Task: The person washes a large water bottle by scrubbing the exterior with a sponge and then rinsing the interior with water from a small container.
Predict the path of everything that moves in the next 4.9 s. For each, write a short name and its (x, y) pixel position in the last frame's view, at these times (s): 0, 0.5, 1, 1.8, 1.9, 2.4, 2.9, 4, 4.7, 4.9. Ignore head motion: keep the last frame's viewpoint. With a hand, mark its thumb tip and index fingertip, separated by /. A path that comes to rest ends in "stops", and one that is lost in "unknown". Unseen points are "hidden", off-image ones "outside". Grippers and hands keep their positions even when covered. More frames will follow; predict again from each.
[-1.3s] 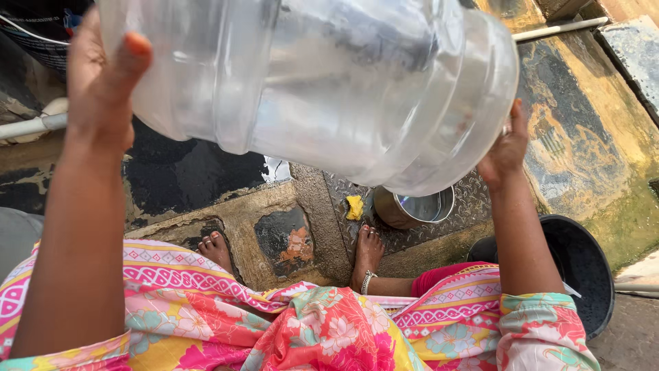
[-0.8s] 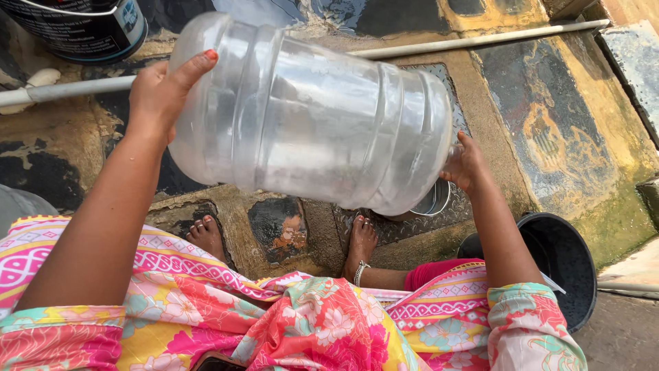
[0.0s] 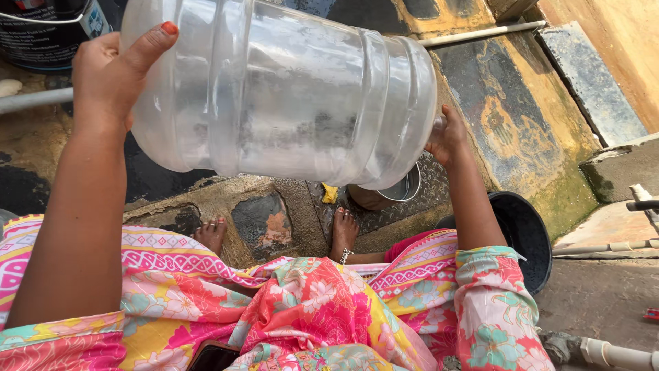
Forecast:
large clear plastic water bottle: (283, 91) (259, 93) (276, 79) (339, 36) (345, 36) (314, 112) (325, 88) (315, 129) (319, 118) (317, 123)
left hand: (170, 38)/(156, 61) (120, 13)/(82, 51) (139, 16)/(142, 23) outside outside (248, 48)/(230, 49) (253, 41)/(239, 34) (260, 69)/(233, 82) (263, 69)/(234, 71) (258, 73)/(232, 78)
right hand: (446, 107)/(422, 114) (434, 123)/(413, 135) (477, 108)/(454, 114) (483, 115)/(462, 111) (494, 117)/(476, 106) (443, 132)/(428, 142) (451, 131)/(429, 139) (436, 147)/(421, 161) stops

